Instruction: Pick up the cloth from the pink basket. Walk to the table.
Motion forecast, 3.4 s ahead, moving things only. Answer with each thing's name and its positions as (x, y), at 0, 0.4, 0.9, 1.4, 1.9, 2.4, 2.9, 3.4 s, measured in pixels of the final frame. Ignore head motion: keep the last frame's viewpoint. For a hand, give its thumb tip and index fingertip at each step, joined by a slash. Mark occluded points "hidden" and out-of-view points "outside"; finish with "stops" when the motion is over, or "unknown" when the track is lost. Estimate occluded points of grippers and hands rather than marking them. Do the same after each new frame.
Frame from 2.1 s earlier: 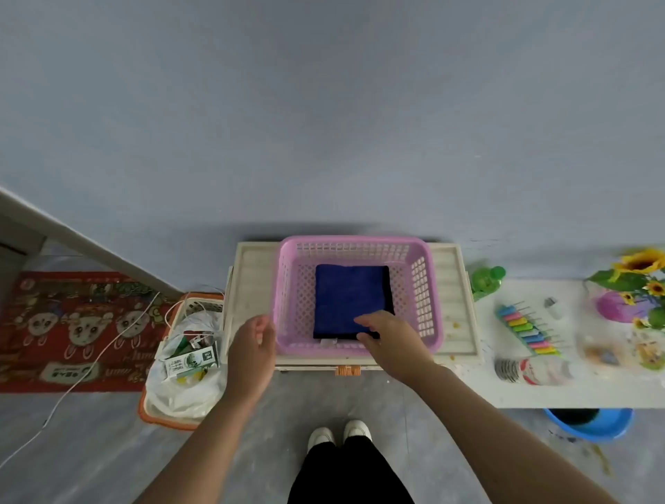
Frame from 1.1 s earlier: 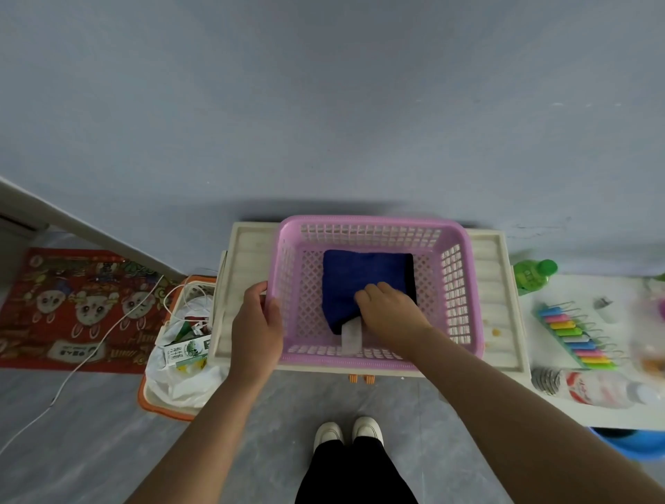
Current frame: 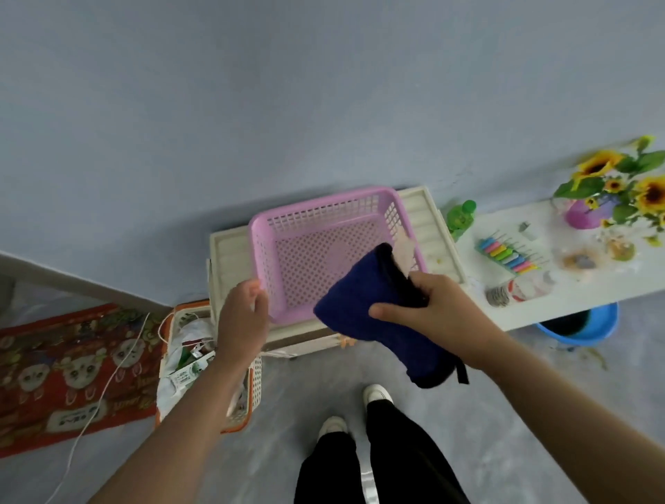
blue cloth with black trim: (387, 315) outside outside outside outside outside outside hidden
left hand: (261, 285)/(268, 288) (292, 411)/(295, 426) outside outside outside outside outside unknown
right hand: (368, 310)/(388, 308) (441, 498)/(445, 482) outside outside outside outside outside unknown

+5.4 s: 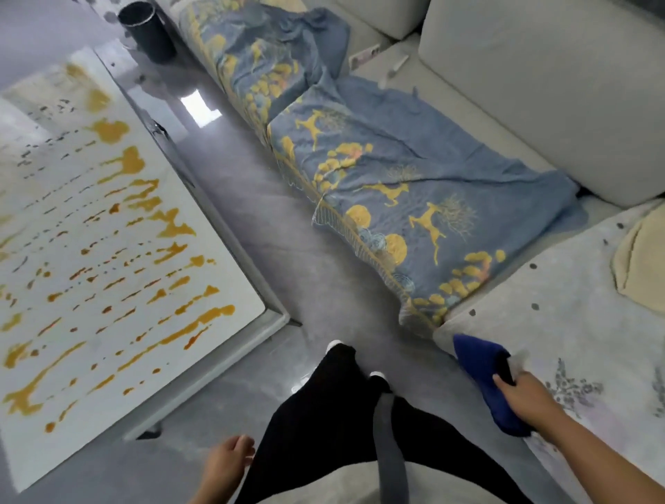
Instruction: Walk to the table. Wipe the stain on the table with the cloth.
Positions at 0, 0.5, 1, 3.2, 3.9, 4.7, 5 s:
blue cloth with black trim: (492, 380) (427, 253) (381, 164) hidden (223, 298) (199, 272) (228, 281)
left hand: (249, 449)/(257, 461) (236, 310)/(247, 317) (251, 282)/(262, 282) unknown

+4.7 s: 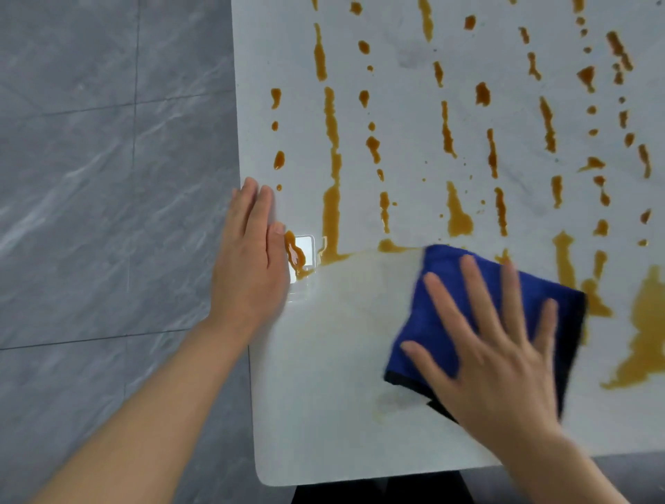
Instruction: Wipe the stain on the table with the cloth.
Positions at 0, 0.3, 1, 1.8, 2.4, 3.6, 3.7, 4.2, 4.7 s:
blue cloth with black trim: (486, 335) (419, 401) (498, 369) (566, 355) (482, 361) (358, 216) (378, 203) (369, 210) (459, 237)
right hand: (405, 343)/(431, 277) (340, 435)/(350, 348) (413, 383)/(429, 312) (479, 356)/(494, 290) (400, 379)/(412, 307) (295, 224)/(297, 168) (315, 201)/(326, 147) (306, 224)/(307, 170) (388, 248)/(401, 204)

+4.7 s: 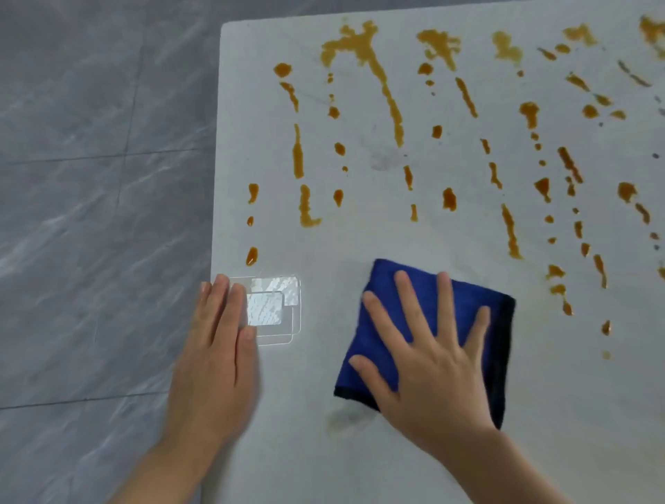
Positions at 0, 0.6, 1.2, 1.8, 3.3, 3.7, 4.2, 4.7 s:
blue cloth with black trim: (428, 345) (508, 321) (564, 318) (298, 258) (452, 233) (586, 254) (594, 278) (543, 285)
left hand: (250, 327)/(237, 278) (253, 326)/(238, 282) (253, 326)/(235, 282) (239, 328)/(224, 279) (249, 325)/(239, 284) (250, 327)/(233, 279) (254, 327)/(238, 278) (252, 309)/(246, 292)
right hand: (356, 355)/(372, 301) (432, 322)/(451, 267) (493, 303)/(526, 247) (238, 274)/(226, 228) (396, 221)/(403, 178) (531, 222)/(545, 188) (534, 252)/(554, 209) (478, 283)/(499, 230)

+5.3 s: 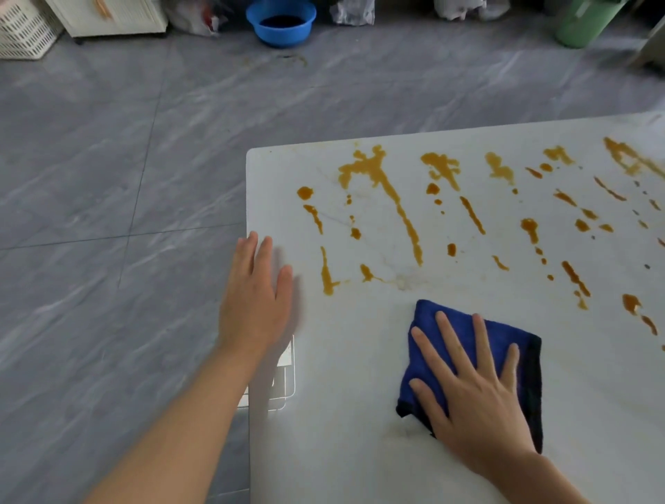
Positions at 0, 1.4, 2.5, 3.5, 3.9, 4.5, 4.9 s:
blue cloth with black trim: (473, 378) (382, 285) (350, 202) (350, 189) (425, 185) (452, 189) (452, 164)
left hand: (283, 265)/(265, 236) (295, 249)/(276, 229) (291, 249)/(279, 226) (289, 248)/(278, 234) (293, 248)/(279, 228) (293, 249)/(276, 229) (297, 248)/(279, 222)
right hand: (413, 369)/(422, 340) (336, 299)/(332, 269) (305, 206)/(306, 176) (308, 191)/(304, 163) (384, 182)/(389, 156) (411, 188)/(415, 161) (414, 154)/(414, 132)

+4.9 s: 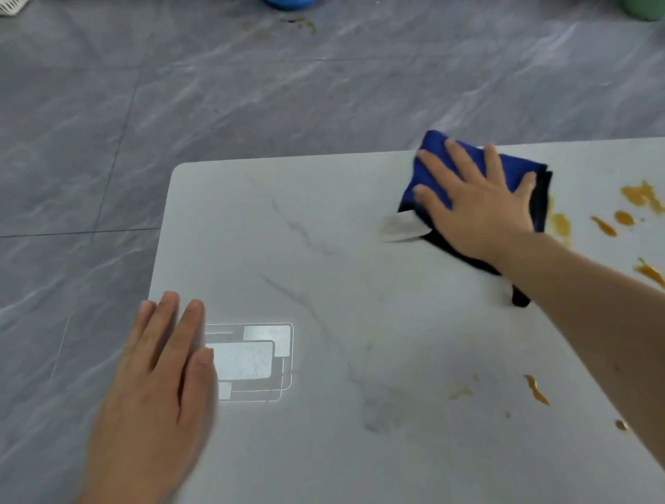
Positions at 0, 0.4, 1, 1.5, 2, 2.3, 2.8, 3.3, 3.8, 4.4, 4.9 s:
blue cloth with black trim: (476, 204) (484, 273) (455, 387) (559, 373) (534, 369) (520, 474) outside (577, 438) outside outside outside
left hand: (206, 353)/(194, 295) (201, 352)/(195, 299) (202, 349)/(195, 299) (202, 349)/(191, 297) (202, 350)/(189, 300) (201, 347)/(189, 297) (198, 343)/(187, 296) (200, 340)/(188, 296) (195, 337)/(188, 294) (343, 346)/(310, 294) (483, 281)/(455, 233)
right hand: (418, 186)/(423, 148) (421, 277)/(426, 220) (373, 411)/(373, 342) (471, 360)/(476, 297) (461, 356)/(459, 290) (427, 489)/(425, 406) (573, 410)/(583, 336) (489, 429)/(480, 356) outside/(552, 471) outside/(549, 478) outside/(541, 463)

